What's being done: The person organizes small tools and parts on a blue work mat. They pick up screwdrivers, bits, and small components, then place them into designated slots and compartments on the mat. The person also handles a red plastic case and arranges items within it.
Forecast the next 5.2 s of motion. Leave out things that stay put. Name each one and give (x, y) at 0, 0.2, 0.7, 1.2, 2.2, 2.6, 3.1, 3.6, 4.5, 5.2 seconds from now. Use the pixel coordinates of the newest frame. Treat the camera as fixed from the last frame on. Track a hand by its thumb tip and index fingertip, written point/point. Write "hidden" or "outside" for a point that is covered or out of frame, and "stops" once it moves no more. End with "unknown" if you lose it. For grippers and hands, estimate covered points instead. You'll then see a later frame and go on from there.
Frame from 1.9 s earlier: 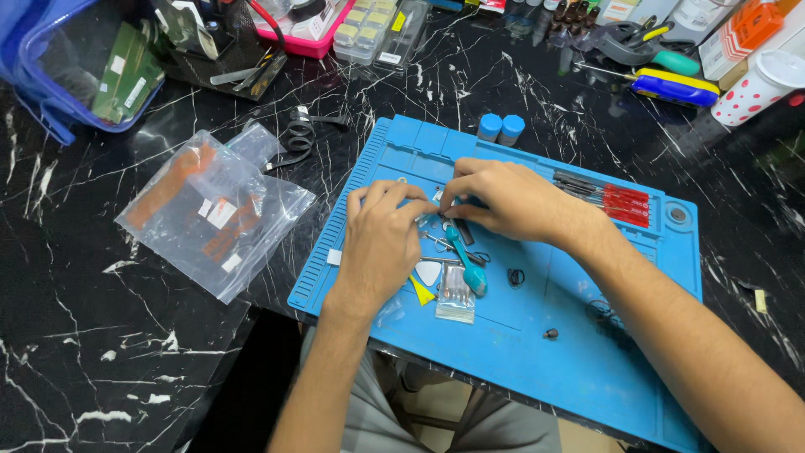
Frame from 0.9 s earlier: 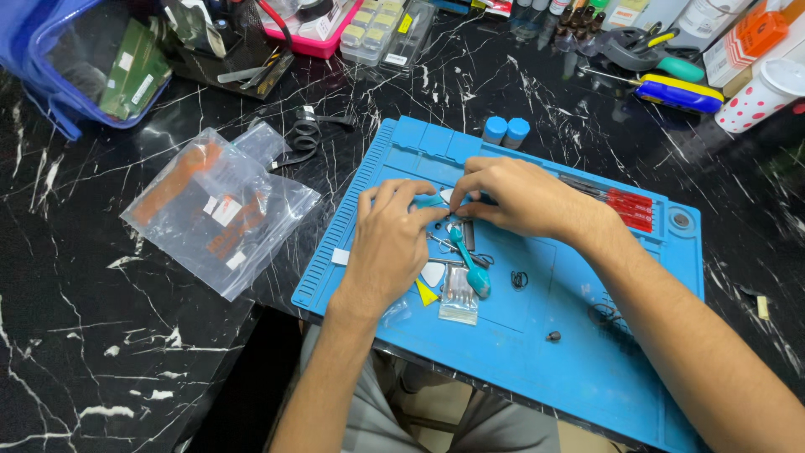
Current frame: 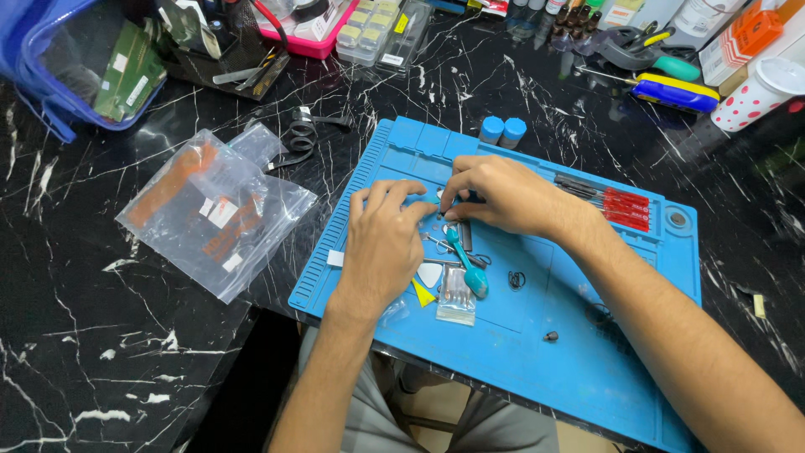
small black plastic part: (443, 213) (442, 215) (452, 202) (550, 199) hidden hidden hidden hidden hidden hidden
small black plastic part: hidden hidden hidden hidden (447, 228) (435, 227) (433, 226) (532, 200) hidden hidden
left hand: (402, 217)/(433, 213) (404, 217)/(433, 213) (404, 220)/(434, 213) (467, 215)/(500, 196) (409, 233)/(416, 231) (409, 248)/(405, 246) (410, 247)/(402, 246) (408, 244)/(400, 248) (388, 240)/(388, 238) (378, 246)/(385, 241)
right hand: (452, 217)/(446, 212) (450, 215)/(449, 211) (457, 201)/(463, 201) (547, 190)/(547, 191) (483, 216)/(479, 209) (441, 224)/(440, 219) (435, 226)/(443, 219) (531, 195)/(539, 193) (493, 220)/(489, 214) (415, 254)/(403, 248)

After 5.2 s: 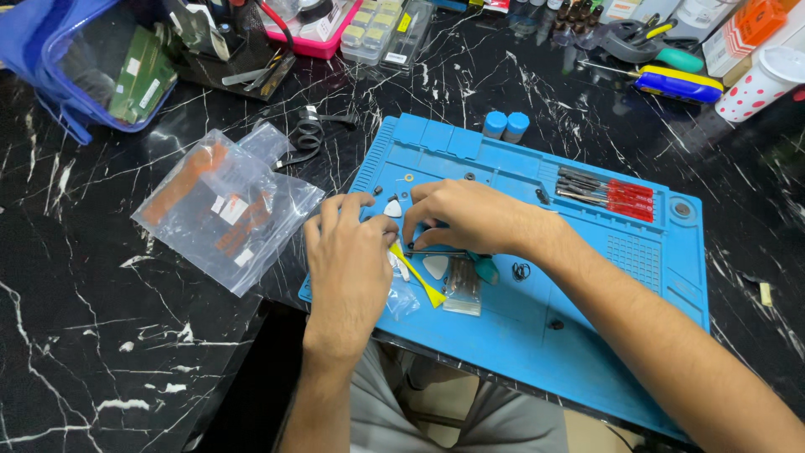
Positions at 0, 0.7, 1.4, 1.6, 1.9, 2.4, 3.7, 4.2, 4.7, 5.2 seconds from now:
small black plastic part: (410, 247) (429, 214) (545, 195) (544, 192) (546, 193) (546, 193) (546, 193) hidden hidden hidden
left hand: (385, 238)/(392, 234) (401, 229)/(403, 221) (492, 208)/(491, 193) (481, 202)/(480, 188) (510, 208)/(517, 197) (509, 218)/(531, 193) (506, 203)/(531, 181) (411, 192)/(408, 190) (406, 196)/(401, 199) (410, 199)/(393, 198)
right hand: (421, 246)/(410, 240) (433, 215)/(436, 213) (547, 190)/(547, 184) (549, 188)/(547, 181) (559, 172)/(553, 168) (565, 181)/(559, 178) (560, 181)/(549, 174) (480, 216)/(462, 197) (443, 197)/(444, 188) (434, 197)/(438, 194)

